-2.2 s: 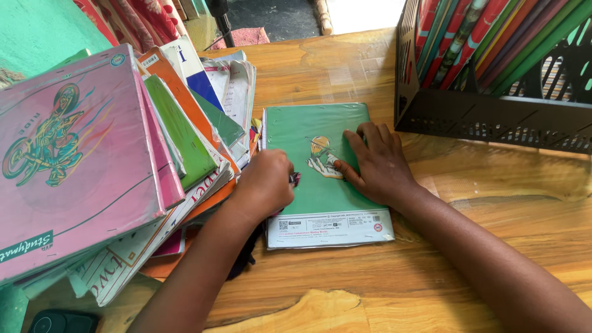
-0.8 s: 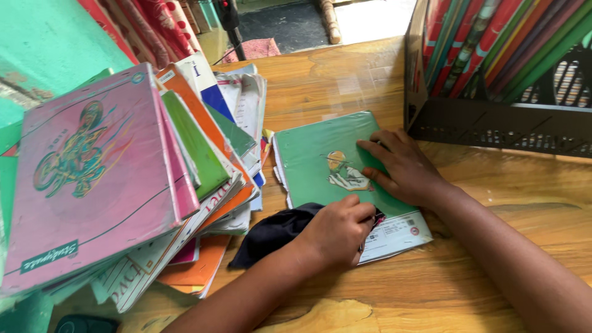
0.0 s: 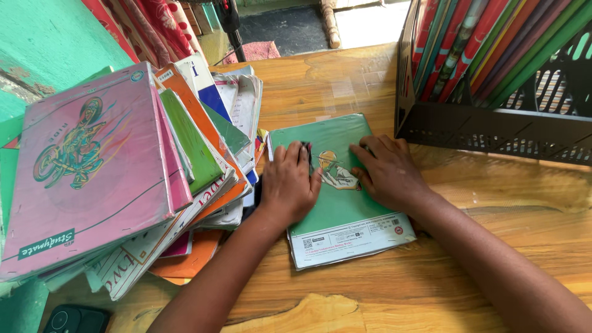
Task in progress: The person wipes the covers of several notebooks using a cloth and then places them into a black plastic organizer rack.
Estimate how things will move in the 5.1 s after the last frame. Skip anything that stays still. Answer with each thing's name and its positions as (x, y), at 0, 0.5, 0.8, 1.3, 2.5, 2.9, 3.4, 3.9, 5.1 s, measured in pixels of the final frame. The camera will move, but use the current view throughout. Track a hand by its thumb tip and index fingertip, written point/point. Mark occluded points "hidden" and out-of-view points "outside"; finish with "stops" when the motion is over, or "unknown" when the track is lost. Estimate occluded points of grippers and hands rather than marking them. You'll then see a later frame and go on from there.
green notebook with light bulb drawing: (337, 188) (340, 191) (340, 188) (340, 185) (322, 200) (312, 211) (313, 211) (313, 211) (308, 223)
dark cloth with pink patch: (306, 152) (315, 222) (319, 223) (331, 223) (361, 229) (320, 189) (321, 190) (320, 199) (348, 208)
left hand: (323, 169)/(304, 153) (329, 185)/(314, 163) (320, 218)/(312, 163) (334, 218)/(314, 161) (364, 238)/(357, 192) (319, 176)/(306, 153) (317, 187)/(325, 165) (321, 187)/(325, 166) (355, 177)/(356, 156)
right hand: (354, 171)/(352, 146) (351, 189)/(340, 164) (325, 210)/(325, 170) (349, 205)/(328, 165) (360, 171)/(356, 145) (352, 170)/(354, 159) (367, 157)/(362, 146) (368, 146)/(363, 144) (369, 156)/(364, 144)

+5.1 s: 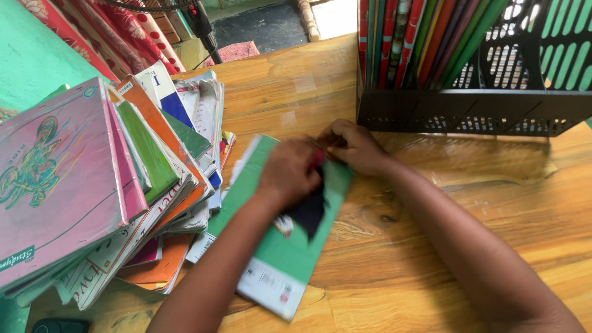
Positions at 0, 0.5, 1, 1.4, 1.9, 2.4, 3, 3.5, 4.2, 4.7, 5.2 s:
green notebook with light bulb drawing: (276, 220) (267, 207) (269, 207) (273, 204) (274, 202) (276, 199) (298, 190) stops
dark cloth with pink patch: (310, 202) (307, 200) (304, 205) (294, 192) (287, 190) (278, 194) (278, 205) (288, 231) (266, 202) (265, 173) (320, 188)
left hand: (315, 171)/(314, 151) (312, 181)/(315, 158) (307, 179)/(317, 154) (298, 163)/(306, 144) (286, 163)/(292, 136) (272, 168)/(265, 136) (267, 177)/(255, 148) (290, 192)/(304, 171) (259, 166)/(259, 165) (261, 184)/(260, 157) (322, 219)/(319, 200)
right hand: (329, 150)/(324, 139) (326, 172)/(321, 125) (321, 178)/(317, 119) (319, 179)/(316, 119) (320, 178)/(315, 124) (309, 178)/(312, 131) (324, 155)/(317, 132) stops

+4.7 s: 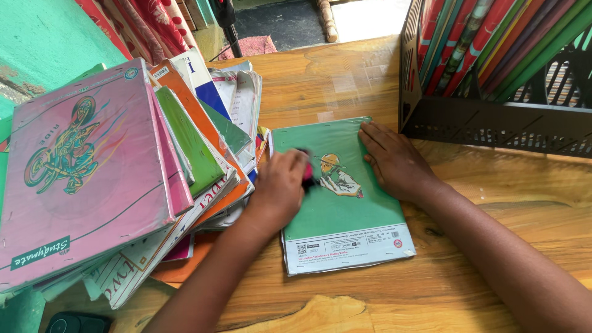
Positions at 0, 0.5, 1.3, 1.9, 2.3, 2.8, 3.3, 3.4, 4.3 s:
dark cloth with pink patch: (306, 172) (369, 192) (328, 166) (361, 216) (388, 228) (335, 153) (414, 201) (401, 188) (399, 240)
left hand: (301, 183)/(302, 154) (371, 226)/(366, 205) (321, 190)/(330, 182) (347, 229)/(356, 228) (371, 243)/(377, 240) (334, 179)/(341, 160) (406, 230)/(413, 214) (389, 206)/(397, 202) (389, 264)/(404, 257)
right hand: (368, 156)/(361, 132) (368, 156)/(361, 132) (372, 155)/(360, 133) (372, 152)/(358, 132) (372, 153)/(359, 130) (379, 140)/(365, 127) (386, 132)/(368, 126) (383, 135)/(367, 127) (369, 156)/(365, 129)

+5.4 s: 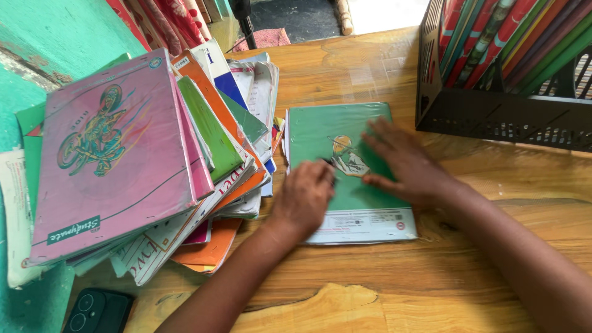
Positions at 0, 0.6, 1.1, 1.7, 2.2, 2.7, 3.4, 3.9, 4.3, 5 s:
green notebook with light bulb drawing: (347, 172) (344, 167) (346, 167) (346, 167) (343, 165) (343, 162) (344, 161) (344, 163) (357, 176) (360, 188)
dark cloth with pink patch: (327, 168) (309, 201) (338, 225) (351, 229) (353, 230) (343, 224) (396, 216) (309, 171) (328, 224) (315, 198)
left hand: (332, 191)/(331, 177) (302, 210)/(303, 212) (334, 235)/(340, 231) (338, 238)/(347, 234) (346, 240)/(350, 236) (330, 234)/(336, 234) (387, 235)/(401, 231) (304, 182)/(308, 177) (329, 208)/(333, 203) (316, 179)/(326, 166)
right hand: (365, 178)/(365, 133) (359, 186)/(354, 139) (359, 187)/(354, 139) (359, 185)/(355, 139) (357, 183)/(354, 137) (356, 180)/(355, 135) (356, 180)/(356, 134) (356, 179)/(356, 135) (372, 185)/(366, 146) (393, 217)/(361, 153)

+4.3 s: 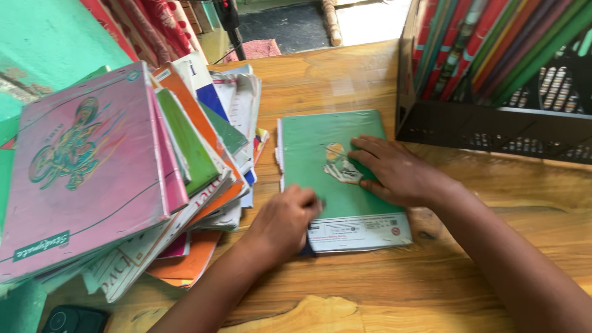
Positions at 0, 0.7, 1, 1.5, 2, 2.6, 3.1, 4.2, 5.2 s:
green notebook with light bulb drawing: (340, 179) (343, 191) (343, 193) (341, 188) (340, 189) (339, 190) (340, 192) (339, 187) (337, 176)
dark cloth with pink patch: (310, 227) (299, 201) (306, 201) (301, 192) (300, 209) (264, 213) (266, 208) (269, 224) (307, 175)
left hand: (312, 211)/(316, 205) (299, 182)/(309, 170) (305, 177)/(314, 166) (306, 188)/(313, 154) (301, 186)/(311, 164) (308, 207)/(326, 191) (311, 199)/(325, 175) (320, 218)/(342, 194) (301, 195)/(313, 175)
right hand: (354, 188)/(349, 150) (374, 220)/(344, 157) (374, 219)/(342, 158) (371, 218)/(343, 157) (368, 220)/(342, 156) (368, 218)/(340, 157) (368, 221)/(341, 158) (361, 215)/(374, 113) (354, 195)/(379, 134)

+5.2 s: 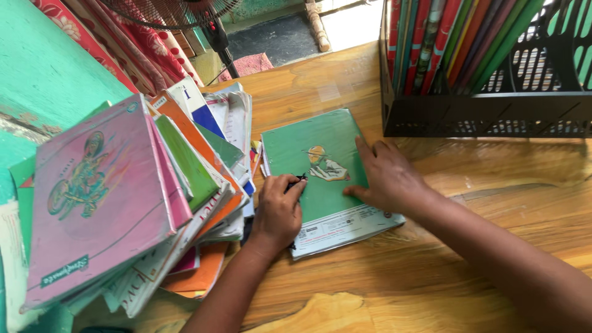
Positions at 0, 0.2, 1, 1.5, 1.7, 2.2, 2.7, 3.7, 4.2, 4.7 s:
green notebook with light bulb drawing: (327, 180) (325, 181) (364, 95) (342, 179) (337, 176) (338, 199) stops
dark cloth with pink patch: (298, 183) (295, 182) (291, 233) (289, 226) (291, 227) (287, 243) (285, 242) (272, 287) (269, 276) (270, 280)
left hand: (295, 202)/(304, 182) (294, 202)/(302, 181) (285, 195)/(293, 167) (283, 195)/(287, 178) (285, 193)/(287, 174) (296, 193)/(294, 181) (292, 190)/(297, 182) (296, 228)/(302, 229) (292, 214)/(301, 210) (295, 218)/(304, 216)
right hand: (345, 196)/(362, 136) (346, 190)/(361, 133) (401, 140)/(408, 88) (343, 201)/(338, 153) (342, 203)/(331, 154) (331, 199)/(330, 156) (333, 189)/(332, 156) stops

